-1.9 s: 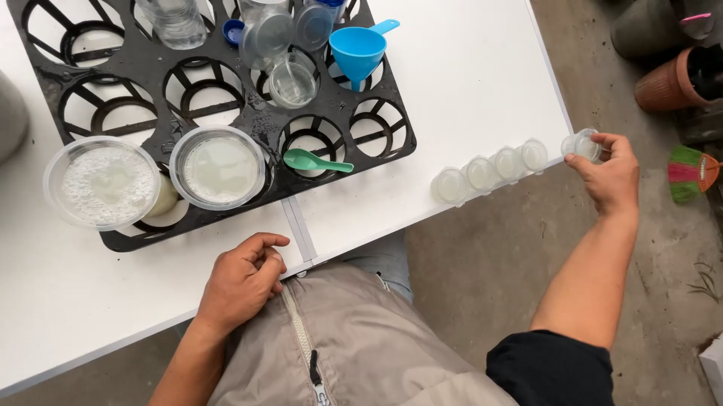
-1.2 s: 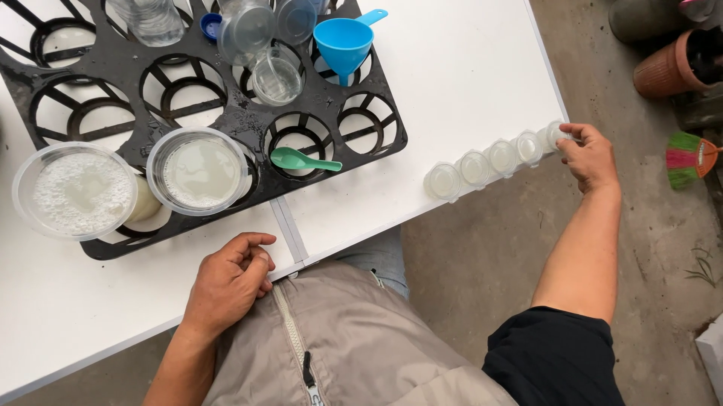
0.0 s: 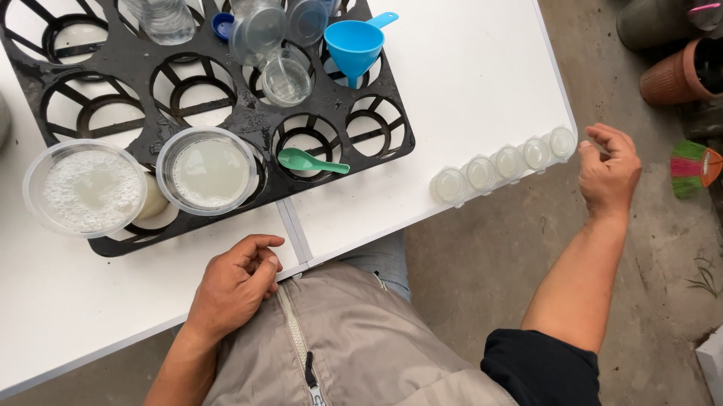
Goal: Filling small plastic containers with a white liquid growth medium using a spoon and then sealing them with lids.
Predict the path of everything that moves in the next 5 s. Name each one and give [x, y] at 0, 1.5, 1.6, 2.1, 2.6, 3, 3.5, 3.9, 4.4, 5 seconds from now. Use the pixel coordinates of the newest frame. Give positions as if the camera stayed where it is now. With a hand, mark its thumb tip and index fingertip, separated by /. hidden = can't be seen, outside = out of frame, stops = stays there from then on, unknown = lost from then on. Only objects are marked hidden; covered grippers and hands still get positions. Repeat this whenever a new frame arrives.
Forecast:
small clear cup with hinged lid: [286, 79] [284, 77] [285, 73] [267, 233] [238, 267] [225, 262] [217, 260] [211, 256] [208, 252] [197, 252]
green plastic spoon: [311, 162] [311, 162] [311, 162] [311, 162] [311, 162] [310, 164] [312, 159] [316, 137] [234, 166] [239, 163]
left hand: [267, 263]/[283, 249] [254, 285]/[258, 257] [252, 285]/[256, 257] [263, 305]/[225, 227] [262, 300]/[233, 241] [254, 290]/[209, 233] [249, 279]/[202, 234] [244, 273]/[188, 239] [240, 264]/[177, 237] [237, 266]/[171, 240]
right hand: [588, 145]/[586, 133] [286, 93]/[295, 78] [288, 85]/[291, 83] [277, 246]/[281, 253] [298, 243]/[286, 223] [332, 182]/[337, 155] [346, 163]/[341, 163] [369, 144]/[367, 138] [283, 150]/[270, 151] [288, 142]/[277, 143]

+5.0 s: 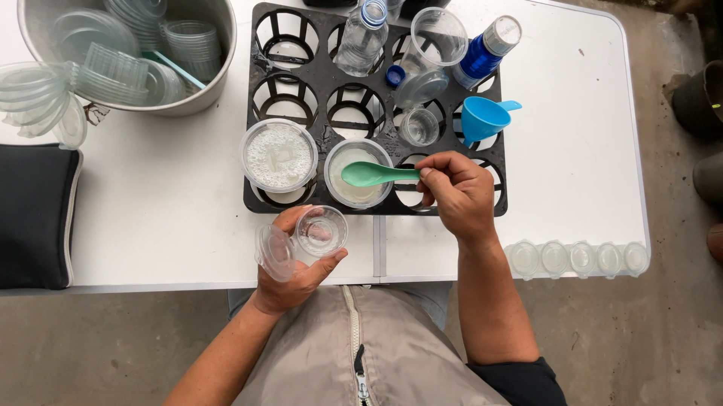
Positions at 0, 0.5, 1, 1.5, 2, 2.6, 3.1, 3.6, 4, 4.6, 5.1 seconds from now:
small clear cup with hinged lid: [321, 230] [326, 224] [324, 221] [320, 218] stops
green plastic spoon: [381, 174] [380, 198] [360, 210] [381, 187] [377, 174] [375, 175] [365, 198] [351, 207] [355, 215] [365, 217] [360, 215]
left hand: [347, 252]/[311, 213] [355, 245]/[320, 206] [353, 241]/[319, 203] [346, 237]/[311, 198] [342, 236]/[308, 199] [343, 235]/[309, 197] stops
right hand: [426, 171]/[417, 169] [434, 190]/[424, 186] [405, 220]/[398, 218] [426, 200]/[422, 193] [418, 175]/[412, 174] [418, 173]/[410, 170] [413, 194]/[405, 189] [393, 220]/[386, 216] [395, 224]/[391, 224] [408, 231]/[407, 231] [399, 229]/[397, 229]

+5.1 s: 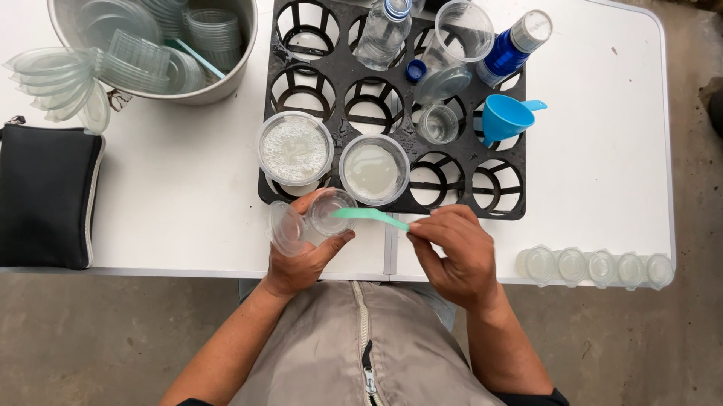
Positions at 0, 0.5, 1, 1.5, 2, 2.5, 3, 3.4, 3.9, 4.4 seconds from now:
green plastic spoon: [372, 214] [383, 206] [390, 170] [386, 172] [382, 195] [369, 210] [377, 217] [379, 215] [370, 218] [378, 219]
right hand: [411, 230]/[409, 230] [425, 220]/[424, 219] [431, 177]/[430, 176] [429, 174]/[424, 173] [431, 195]/[425, 192] [407, 224]/[402, 222] [419, 235]/[418, 234] [421, 236]/[422, 233] [408, 237]/[405, 234] [418, 241]/[421, 238]

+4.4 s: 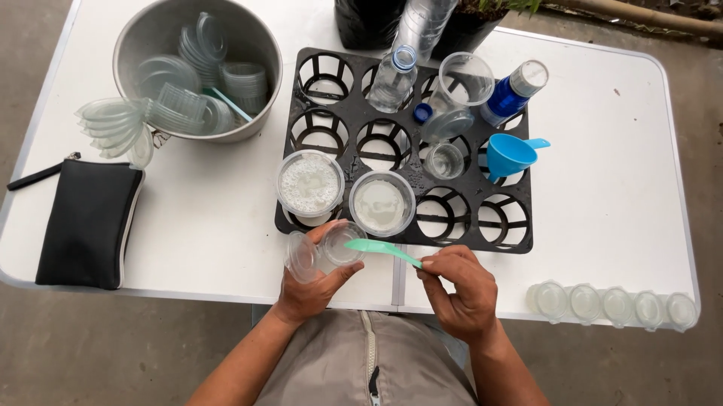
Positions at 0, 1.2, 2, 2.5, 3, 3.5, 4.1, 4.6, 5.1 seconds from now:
green plastic spoon: [384, 248] [396, 206] [398, 208] [378, 237] [374, 246] [376, 246] [376, 246] [383, 245] [403, 211]
right hand: [423, 270]/[425, 267] [436, 216]/[434, 216] [441, 210]/[436, 208] [423, 242]/[419, 239] [413, 264]/[407, 262] [415, 266]/[410, 263] [414, 266]/[411, 263] [418, 269]/[421, 262] [444, 229]/[442, 227]

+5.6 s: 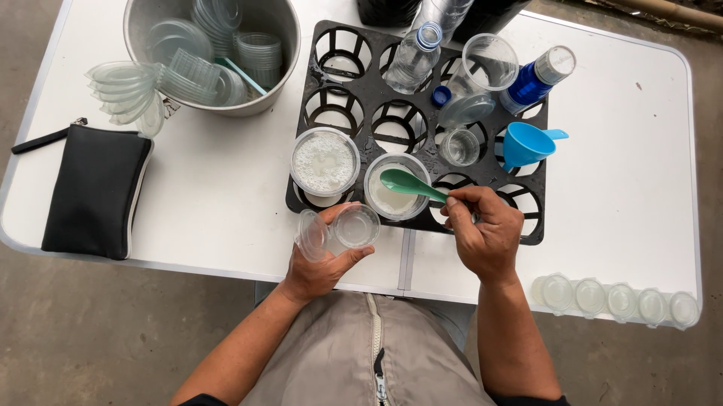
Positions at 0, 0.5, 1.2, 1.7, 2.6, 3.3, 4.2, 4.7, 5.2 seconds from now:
green plastic spoon: [413, 185] [407, 187] [410, 205] [392, 225] [388, 231] [389, 228] [394, 226] [413, 200] [410, 191]
right hand: [453, 197]/[449, 197] [448, 196]/[442, 194] [457, 207]/[452, 205] [435, 230]/[431, 228] [427, 253]/[422, 250] [425, 252]/[424, 248] [428, 254]/[430, 248] [453, 222]/[452, 222] [451, 205]/[448, 204]

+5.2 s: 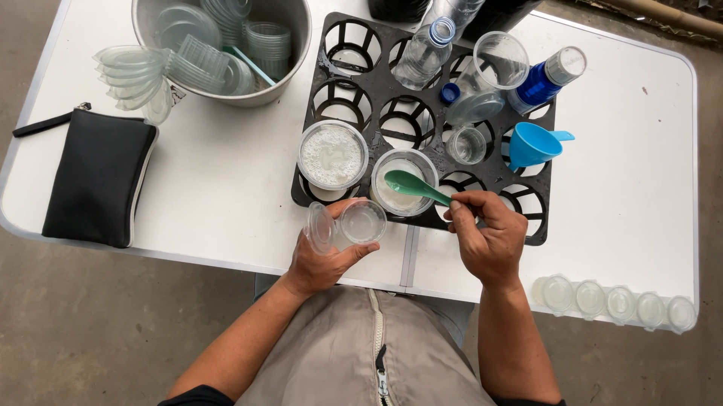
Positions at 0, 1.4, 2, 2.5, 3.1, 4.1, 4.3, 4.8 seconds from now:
green plastic spoon: [417, 186] [399, 220] [396, 225] [392, 223] [397, 225] [418, 215] [426, 186] [418, 184]
right hand: [457, 202]/[454, 200] [444, 229]/[440, 226] [433, 248]/[428, 244] [427, 247]/[426, 243] [431, 252]/[433, 247] [455, 235]/[455, 231] [467, 206]/[466, 205] [457, 199]/[454, 200]

